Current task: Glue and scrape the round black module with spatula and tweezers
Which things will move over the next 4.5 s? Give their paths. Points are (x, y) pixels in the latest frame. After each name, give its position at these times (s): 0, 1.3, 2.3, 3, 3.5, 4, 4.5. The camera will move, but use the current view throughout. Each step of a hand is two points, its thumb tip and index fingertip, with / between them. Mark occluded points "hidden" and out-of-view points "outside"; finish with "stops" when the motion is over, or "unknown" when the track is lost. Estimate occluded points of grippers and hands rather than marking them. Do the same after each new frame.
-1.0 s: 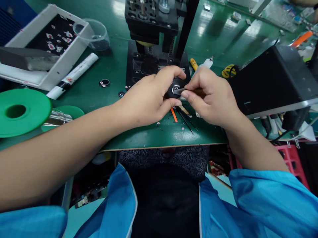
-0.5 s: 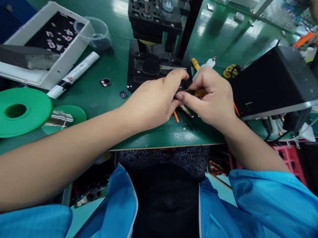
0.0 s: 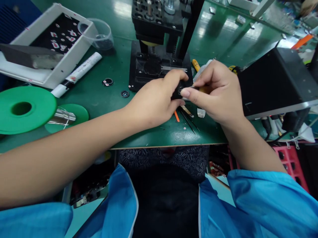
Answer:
round black module: (179, 90) (171, 80) (173, 85) (173, 85) (173, 85) (174, 84) (175, 82)
yellow-handled metal spatula: (199, 89) (193, 87) (192, 89) (191, 90) (191, 90) (192, 90) (192, 87)
left hand: (175, 100)/(185, 81) (179, 93)/(173, 71) (175, 93)/(183, 76) (176, 95)/(181, 79) (174, 93)/(181, 79) (177, 94)/(182, 78) (179, 93)/(186, 75)
right hand: (176, 90)/(200, 92) (181, 91)/(188, 82) (184, 90)/(184, 94) (183, 90)/(181, 94) (181, 91)/(182, 95) (183, 92)/(181, 94) (183, 90)/(180, 89)

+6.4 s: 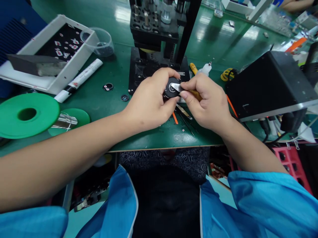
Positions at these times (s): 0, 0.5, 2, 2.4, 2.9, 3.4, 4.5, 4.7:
round black module: (172, 88) (173, 87) (177, 93) (177, 97) (179, 96) (177, 89) (174, 86) (174, 86)
yellow-handled metal spatula: (190, 93) (190, 92) (193, 90) (187, 95) (198, 87) (208, 82) (193, 89) (192, 89)
left hand: (174, 100)/(182, 81) (173, 100)/(182, 80) (182, 109)/(182, 91) (183, 112)/(183, 99) (185, 114)/(185, 98) (184, 108)/(188, 84) (184, 101)/(183, 79) (178, 100)/(182, 79)
right hand: (180, 94)/(180, 96) (182, 93)/(180, 95) (186, 92)/(182, 94) (185, 96)/(180, 97) (189, 89)/(187, 92) (196, 79)/(196, 85) (183, 90)/(184, 92) (181, 91)/(182, 92)

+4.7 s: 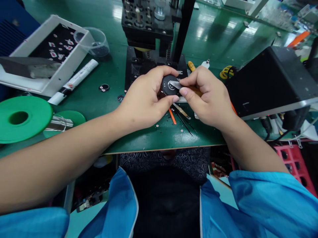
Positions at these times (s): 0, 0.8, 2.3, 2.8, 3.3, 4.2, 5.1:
left hand: (176, 100)/(179, 79) (175, 102)/(179, 80) (175, 103)/(179, 76) (185, 103)/(180, 79) (185, 98)/(178, 76) (174, 96)/(178, 71) (181, 106)/(181, 88)

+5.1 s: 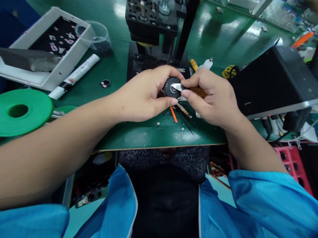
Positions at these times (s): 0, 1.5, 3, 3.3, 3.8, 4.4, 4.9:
round black module: (172, 88) (174, 91) (178, 97) (178, 96) (174, 85) (172, 83) (174, 87)
yellow-handled metal spatula: (191, 90) (190, 89) (199, 91) (198, 91) (197, 91) (194, 83) (188, 87)
left hand: (183, 103)/(183, 86) (169, 99)/(178, 83) (174, 105)/(183, 91) (173, 102)/(179, 89) (185, 102)/(185, 78) (181, 99)/(183, 74) (179, 99)/(184, 77)
right hand: (183, 92)/(180, 93) (183, 95)/(181, 93) (171, 94)/(190, 94) (170, 95)/(189, 94) (180, 100)/(192, 90) (182, 83)/(192, 80) (177, 90)/(189, 87)

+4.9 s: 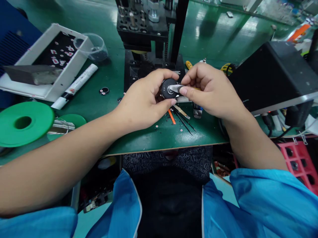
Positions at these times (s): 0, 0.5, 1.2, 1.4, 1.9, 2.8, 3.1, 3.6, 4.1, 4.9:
round black module: (169, 89) (170, 90) (169, 90) (169, 90) (169, 90) (170, 96) (169, 91) (170, 91) (170, 89) (170, 87)
left hand: (175, 101)/(179, 79) (173, 100)/(179, 81) (171, 100)/(177, 80) (170, 100)/(177, 81) (170, 101)/(176, 81) (169, 109)/(177, 90) (169, 105)/(176, 87) (172, 107)/(178, 88) (175, 104)/(177, 81) (175, 103)/(179, 78)
right hand: (172, 92)/(184, 89) (171, 90)/(185, 94) (171, 88)/(185, 93) (173, 89)/(184, 95) (173, 89)/(184, 96) (175, 94)/(187, 99) (175, 92)/(184, 98) (172, 93)/(185, 99) (172, 90)/(184, 96) (172, 86)/(193, 95)

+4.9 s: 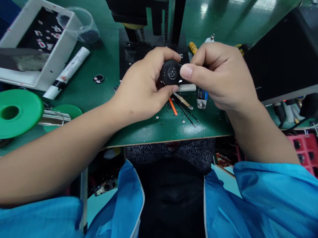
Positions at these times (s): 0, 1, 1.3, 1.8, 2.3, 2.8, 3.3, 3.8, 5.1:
round black module: (171, 72) (168, 68) (167, 64) (166, 61) (172, 62) (173, 62) (170, 66) (167, 70) (166, 65)
yellow-handled metal spatula: hidden (191, 67) (193, 61) (190, 66) (191, 64) (192, 67) (190, 72) (187, 78) (200, 60)
left hand: (177, 91)/(181, 62) (174, 95)/(177, 55) (181, 83)/(174, 58) (184, 83)/(177, 50) (179, 79)/(174, 46) (182, 78)/(178, 50) (185, 94)/(175, 45) (177, 94)/(174, 57) (180, 85)/(170, 53)
right hand: (173, 70)/(198, 80) (178, 72)/(193, 69) (187, 73)/(192, 60) (180, 71)/(187, 63) (181, 68)/(186, 67) (184, 71)/(187, 72) (187, 80)/(183, 78) (179, 85)/(178, 83) (195, 69)/(192, 62)

